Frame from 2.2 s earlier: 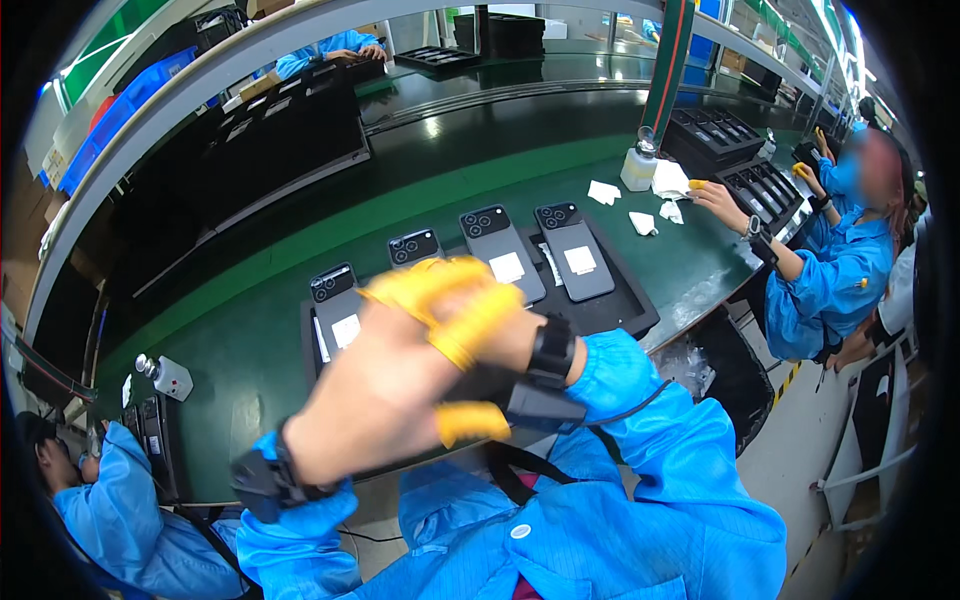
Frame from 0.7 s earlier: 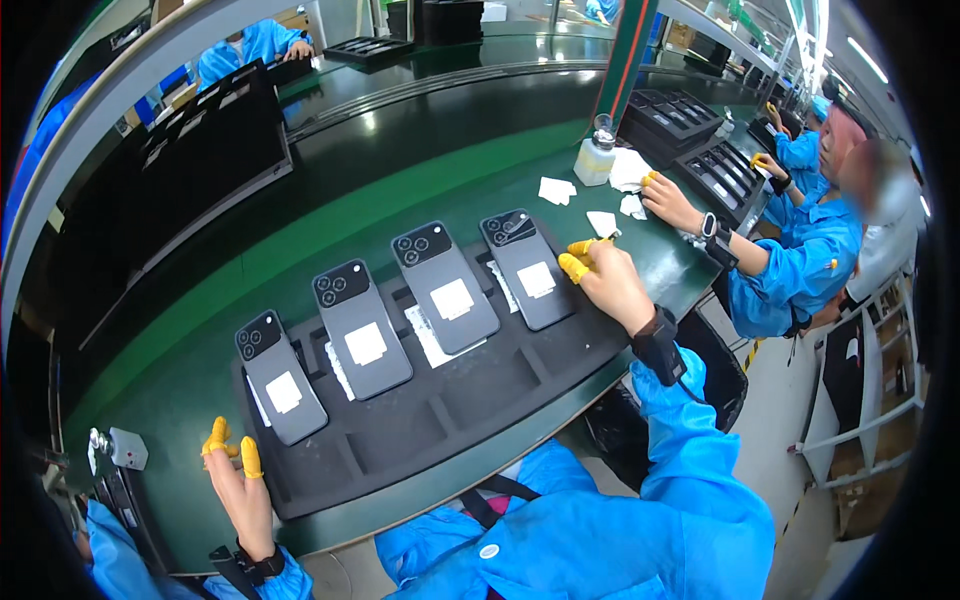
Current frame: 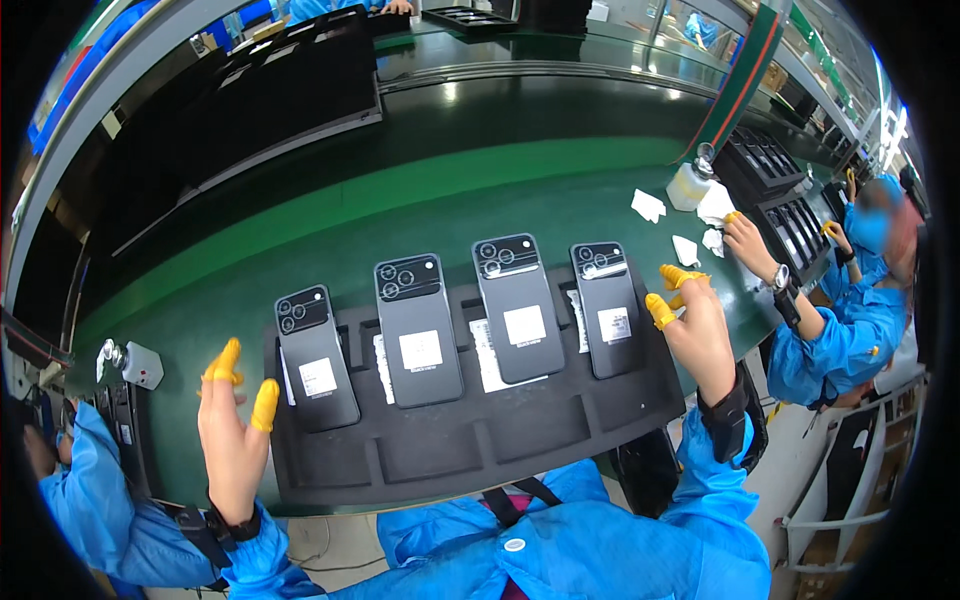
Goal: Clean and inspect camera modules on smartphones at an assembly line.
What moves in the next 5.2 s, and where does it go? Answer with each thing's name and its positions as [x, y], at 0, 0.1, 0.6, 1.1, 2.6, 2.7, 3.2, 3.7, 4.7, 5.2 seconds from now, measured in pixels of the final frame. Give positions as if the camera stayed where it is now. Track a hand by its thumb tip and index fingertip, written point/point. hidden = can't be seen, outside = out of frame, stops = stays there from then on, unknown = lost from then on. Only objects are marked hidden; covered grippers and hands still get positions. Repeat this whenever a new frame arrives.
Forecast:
folded white cleaning wipe: hidden hidden hidden hidden [548, 347] [565, 366] [606, 342] [700, 169] [593, 267] [574, 243]
left hand: [271, 394]/[234, 353] [265, 377]/[238, 341] [300, 434]/[266, 391] [321, 447]/[302, 411] [522, 375]/[512, 287] [550, 366]/[534, 319] [577, 395]/[568, 323] [499, 432]/[549, 389] [591, 419]/[600, 374] [588, 424]/[597, 382]
right hand: [655, 301]/[666, 279] [648, 304]/[661, 274] [655, 325]/[665, 311] [645, 284]/[659, 263] [575, 337]/[544, 308] [591, 352]/[555, 315] [595, 359]/[597, 311] [707, 172]/[705, 165] [614, 282]/[596, 263] [605, 272]/[582, 243]

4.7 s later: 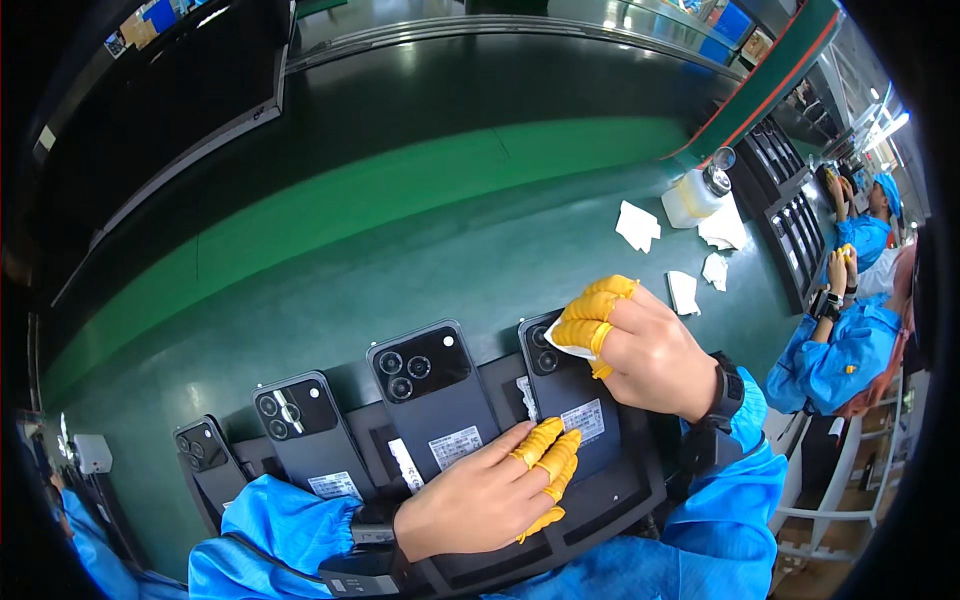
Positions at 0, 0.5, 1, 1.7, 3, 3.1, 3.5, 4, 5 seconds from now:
folded white cleaning wipe: [564, 337] [539, 302] [573, 332] [567, 360] [706, 194] [638, 260] [561, 343] [545, 310] [559, 335]
right hand: [592, 356]/[569, 334] [580, 343]/[551, 307] [603, 349]/[584, 328] [603, 367]/[564, 346] [723, 208]/[715, 184] [673, 282]/[649, 250] [599, 358]/[587, 348] [576, 359]/[549, 323] [591, 364]/[566, 343]

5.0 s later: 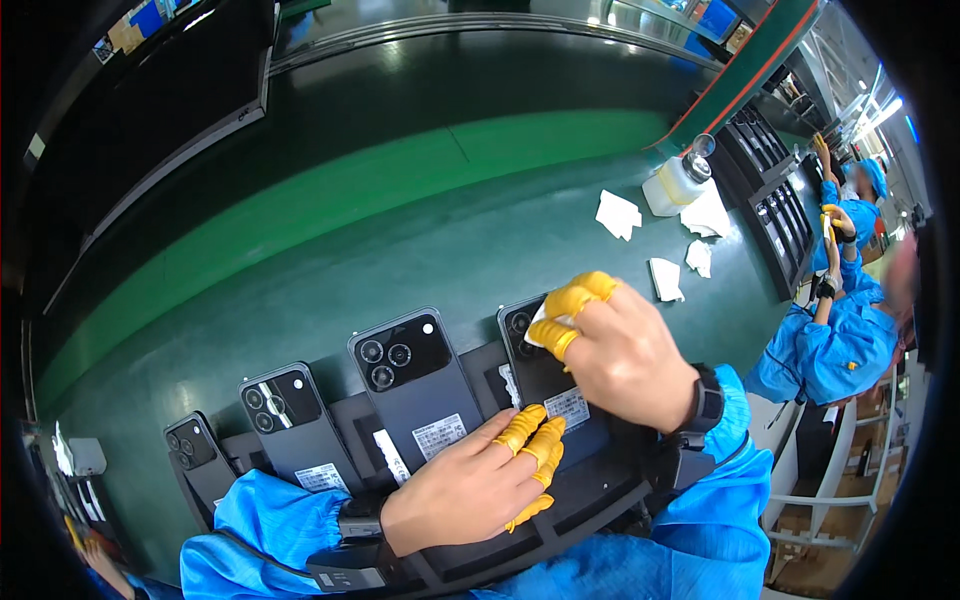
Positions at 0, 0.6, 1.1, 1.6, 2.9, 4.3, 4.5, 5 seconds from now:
folded white cleaning wipe: [540, 325] [525, 321] [566, 312] [513, 328] [545, 306] [594, 304] [564, 326] [567, 356]
right hand: [574, 354]/[547, 333] [559, 332]/[534, 314] [597, 325]/[586, 313] [550, 362]/[525, 331] [570, 352]/[554, 328] [612, 335]/[608, 322] [593, 348]/[583, 331] [594, 367]/[578, 348]

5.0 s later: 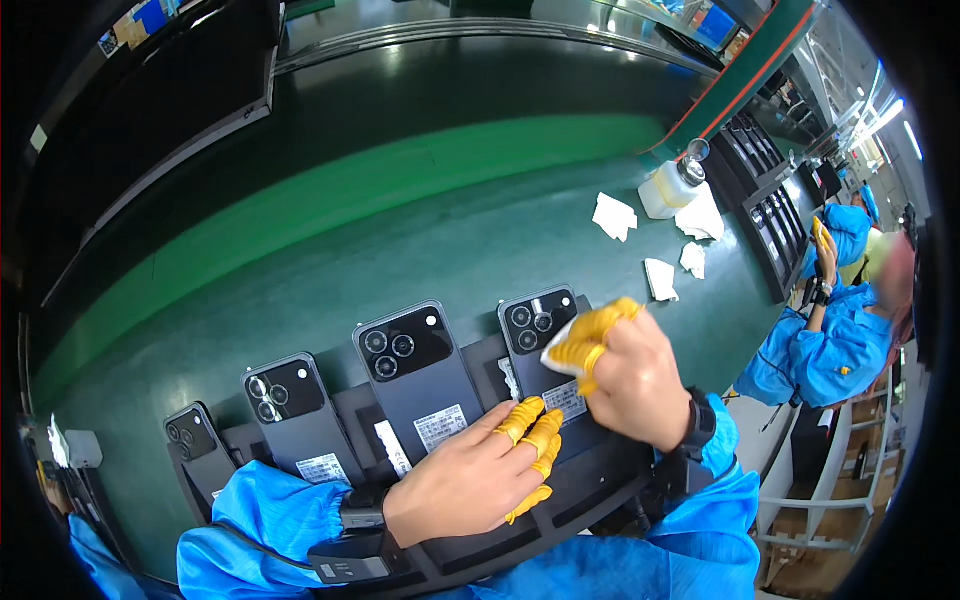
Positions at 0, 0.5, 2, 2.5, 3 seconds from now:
folded white cleaning wipe: [559, 354] [527, 333] [520, 345] [555, 334] [540, 363]
right hand: [586, 365]/[569, 345] [567, 354]/[553, 336] [556, 363]/[546, 350] [583, 362]/[578, 351] [573, 392]/[547, 372]

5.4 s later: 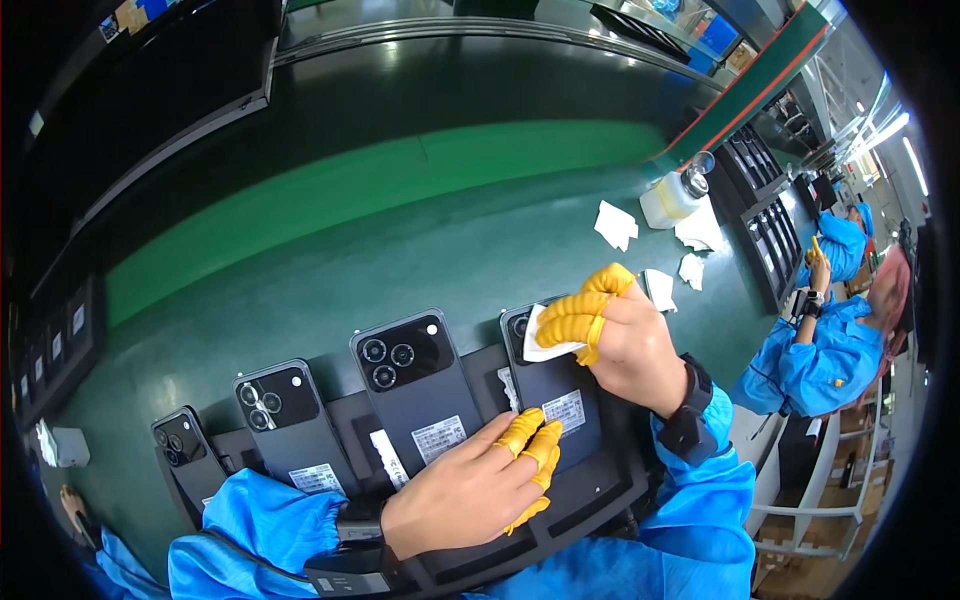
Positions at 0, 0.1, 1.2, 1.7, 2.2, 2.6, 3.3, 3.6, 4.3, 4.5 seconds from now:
folded white cleaning wipe: [542, 339] [535, 354] [530, 357] [561, 394] [529, 374] [533, 372] [534, 359] [537, 361] [543, 375] [576, 327]
right hand: [572, 350]/[550, 340] [565, 359]/[540, 352] [576, 363]/[543, 345] [595, 386]/[568, 381] [567, 381]/[560, 376] [581, 380]/[555, 366] [580, 352]/[583, 345] [580, 353]/[584, 352] [585, 375]/[552, 362] [614, 342]/[596, 329]

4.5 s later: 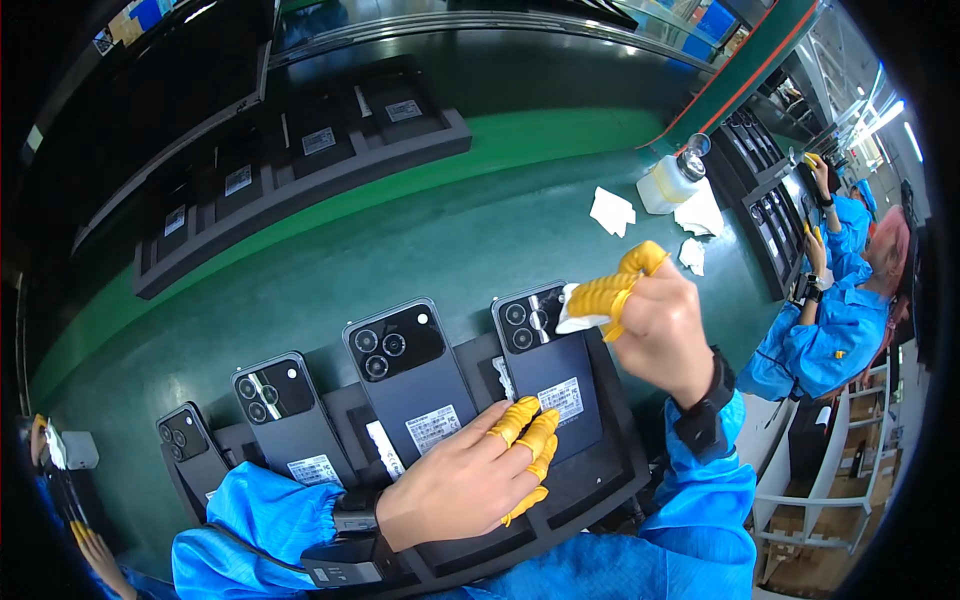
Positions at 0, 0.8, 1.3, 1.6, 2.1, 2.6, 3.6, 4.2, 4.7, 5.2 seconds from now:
folded white cleaning wipe: [576, 313] [544, 329] [519, 349] [512, 383] [519, 349] [559, 378] [553, 362] [528, 339] [515, 349] [535, 343]
right hand: [616, 328]/[596, 315] [581, 330]/[566, 315] [563, 346]/[529, 330] [562, 371]/[533, 360] [555, 355]/[529, 348] [585, 369]/[562, 364] [594, 367]/[565, 356] [568, 347]/[560, 337] [567, 349]/[531, 332] [579, 347]/[549, 328]

